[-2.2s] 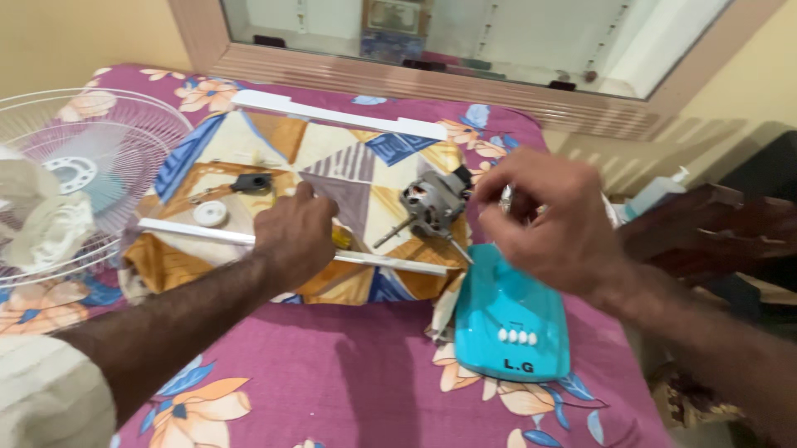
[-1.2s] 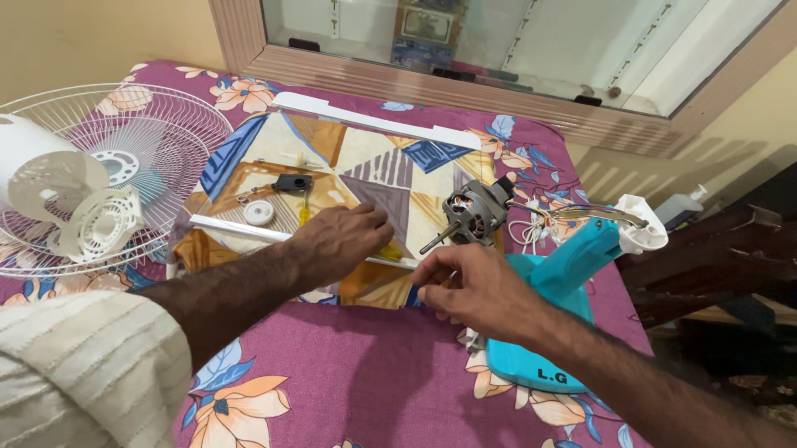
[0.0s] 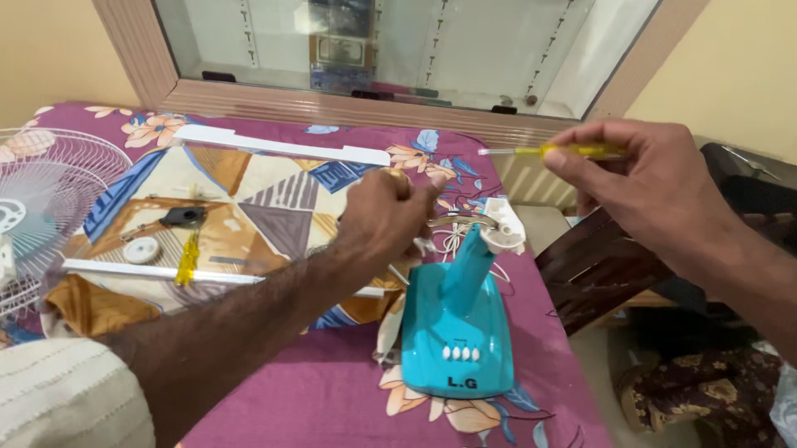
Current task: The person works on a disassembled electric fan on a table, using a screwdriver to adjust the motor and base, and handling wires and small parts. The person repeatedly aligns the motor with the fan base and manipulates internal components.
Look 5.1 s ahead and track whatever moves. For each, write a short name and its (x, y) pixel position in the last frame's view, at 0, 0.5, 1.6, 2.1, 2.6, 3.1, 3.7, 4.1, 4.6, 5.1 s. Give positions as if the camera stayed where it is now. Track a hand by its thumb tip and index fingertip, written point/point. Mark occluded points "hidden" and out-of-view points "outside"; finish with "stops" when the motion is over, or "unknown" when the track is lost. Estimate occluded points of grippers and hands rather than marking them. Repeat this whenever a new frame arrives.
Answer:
slim yellow-handled screwdriver: (560, 151) (571, 198) (552, 183) (551, 182) (536, 177) (539, 167) (529, 202) (524, 199) (531, 189) (540, 185)
wire bundle in cream sleeve: (463, 220) (471, 214) (467, 206) (467, 207) (467, 204) stops
left hand: (442, 179)/(428, 218) (474, 205)/(462, 220) (480, 202)/(472, 216) (481, 204)/(473, 217) (485, 201)/(481, 214) (487, 201)/(482, 211) (486, 207)/(478, 220) (494, 203)/(489, 214) stops
right hand: (555, 164)/(554, 151) (562, 209)/(561, 196) (548, 199)/(543, 183) (549, 199)/(542, 184) (538, 194)/(530, 186) (527, 206)/(527, 175) (532, 196)/(554, 171) (505, 191)/(533, 179) (540, 200)/(544, 181) (538, 213)/(562, 187)

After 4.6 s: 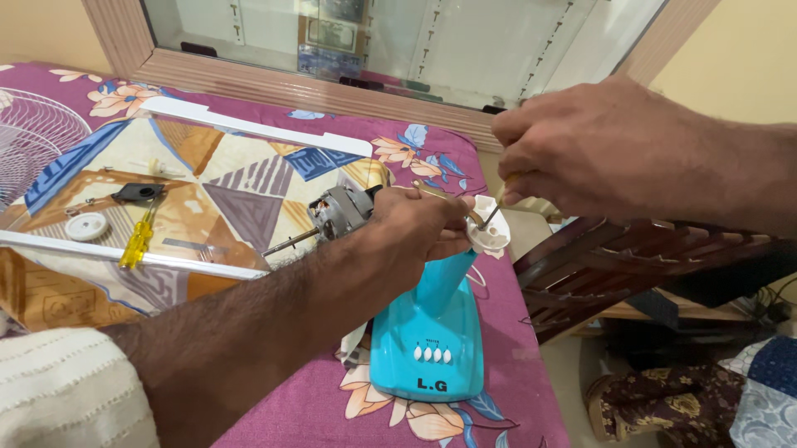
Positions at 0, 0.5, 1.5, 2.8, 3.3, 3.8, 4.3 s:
slim yellow-handled screwdriver: (508, 189) (518, 186) (544, 186) (532, 204) (513, 208) (495, 212) (498, 209)
left hand: (469, 201)/(456, 210) (468, 201)/(461, 215) (471, 215)/(460, 217) stops
right hand: (516, 201)/(522, 181) (514, 215)/(541, 189) (528, 211)/(519, 190) (528, 218)/(525, 209) (521, 215)/(536, 203) (509, 193)/(518, 186) (512, 200)/(502, 185)

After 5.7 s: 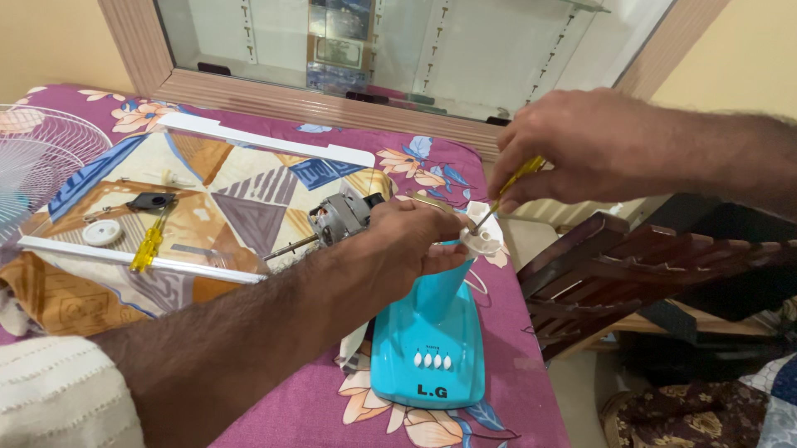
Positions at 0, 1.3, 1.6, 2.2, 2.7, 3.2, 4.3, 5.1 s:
slim yellow-handled screwdriver: (513, 182) (513, 184) (509, 187) (490, 221) (495, 205) (489, 221) (504, 213) (495, 216)
right hand: (507, 214)/(496, 194) (512, 215)/(496, 193) (506, 208)/(489, 196) (505, 209)/(524, 208) (510, 213)/(503, 202) (500, 212)/(558, 210) (493, 201)/(560, 214) (503, 214)/(571, 207)

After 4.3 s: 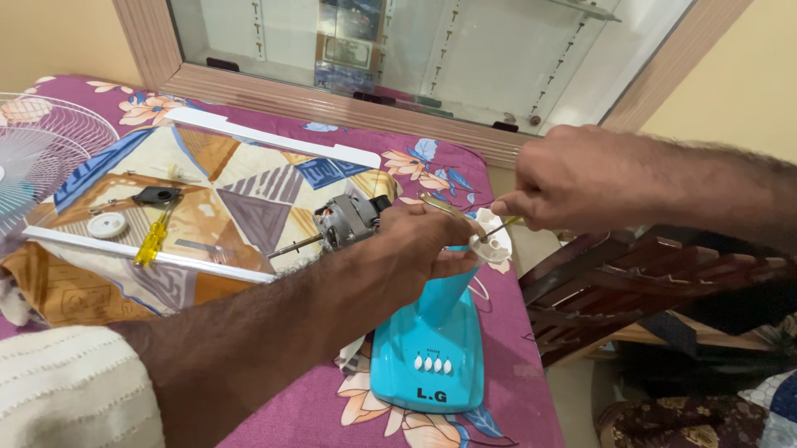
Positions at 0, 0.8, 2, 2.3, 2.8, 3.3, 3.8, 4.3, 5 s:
slim yellow-handled screwdriver: (511, 221) (501, 224) (521, 204) (497, 224) (495, 219) (492, 216) (507, 211) stops
left hand: (475, 228)/(468, 226) (472, 224)/(458, 222) (470, 229)/(464, 228) (474, 228)/(469, 227) (470, 220)/(464, 219) (472, 220)/(465, 221) (471, 220)/(440, 215) (468, 223)/(461, 221) (462, 222)/(460, 223)
right hand: (499, 208)/(566, 225) (510, 222)/(578, 218) (522, 229)/(552, 201) (518, 229)/(502, 207) (497, 208)/(567, 217) (529, 202)/(503, 195) (486, 197)/(536, 220) (524, 212)/(518, 189) (514, 214)/(510, 202)

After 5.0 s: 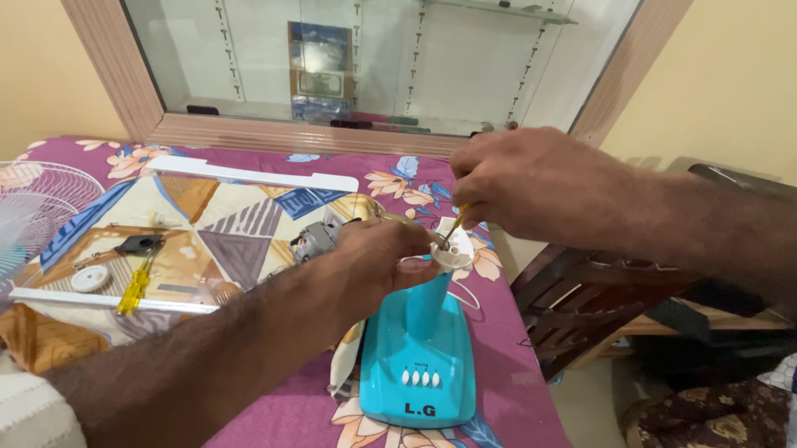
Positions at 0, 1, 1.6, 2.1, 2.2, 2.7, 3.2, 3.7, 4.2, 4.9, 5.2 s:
slim yellow-handled screwdriver: (462, 215) (463, 221) (454, 231) (458, 231) (458, 230) (457, 224) (454, 231) (472, 228) (490, 248) (504, 222) (492, 214)
wire bundle in cream sleeve: (408, 223) (405, 222) (409, 223) (406, 220) (406, 219) (406, 223) (404, 222) (415, 229) (419, 237) (418, 237) (404, 231)
left hand: (429, 237)/(429, 237) (424, 239)/(421, 234) (429, 238)/(425, 236) (432, 238)/(419, 232) (430, 236)/(414, 230) (429, 236)/(430, 237) (429, 237)/(426, 235) (421, 232)/(427, 238) (400, 233)/(403, 239) (414, 229)/(418, 241) (420, 240)/(423, 241)
right hand: (471, 223)/(466, 212) (482, 223)/(477, 215) (472, 232)/(495, 213) (457, 226)/(521, 226) (456, 224)/(500, 235) (486, 208)/(462, 203) (490, 227)/(500, 216) (460, 220)/(503, 239) (483, 240)/(514, 260) (473, 238)/(484, 233) (471, 242)/(473, 218)

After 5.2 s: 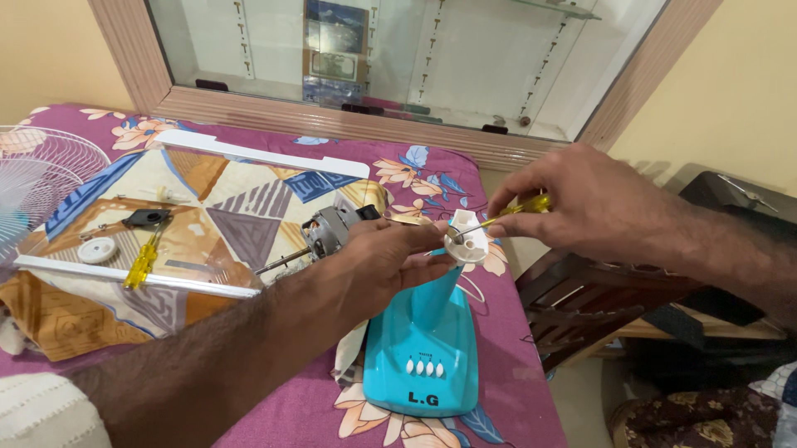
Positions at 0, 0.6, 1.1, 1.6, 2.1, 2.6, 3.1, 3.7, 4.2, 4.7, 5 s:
slim yellow-handled screwdriver: (513, 210) (515, 211) (485, 217) (477, 231) (474, 233) (476, 231) (480, 231) (506, 235) (517, 245) (533, 270) (526, 306)
wire bundle in cream sleeve: (420, 221) (419, 224) (423, 223) (422, 224) (420, 223) (423, 223) (423, 227) (436, 231) (423, 242) (413, 255) (410, 255)
left hand: (436, 232)/(437, 233) (434, 229)/(440, 237) (441, 231)/(445, 236) (452, 234)/(452, 235) (451, 233)/(443, 228) (450, 234)/(432, 226) (451, 238)/(443, 232) (409, 226)/(417, 236) (399, 233)/(400, 247) (377, 267)/(379, 272) (355, 286)/(347, 286)
right hand: (491, 237)/(493, 213) (494, 234)/(503, 223) (490, 240)/(474, 215) (500, 233)/(514, 224) (482, 229)/(507, 217) (499, 223)/(488, 223) (490, 214)/(542, 228) (508, 234)/(555, 263) (499, 258)/(516, 272) (503, 251)/(515, 274) (508, 279)/(504, 295)

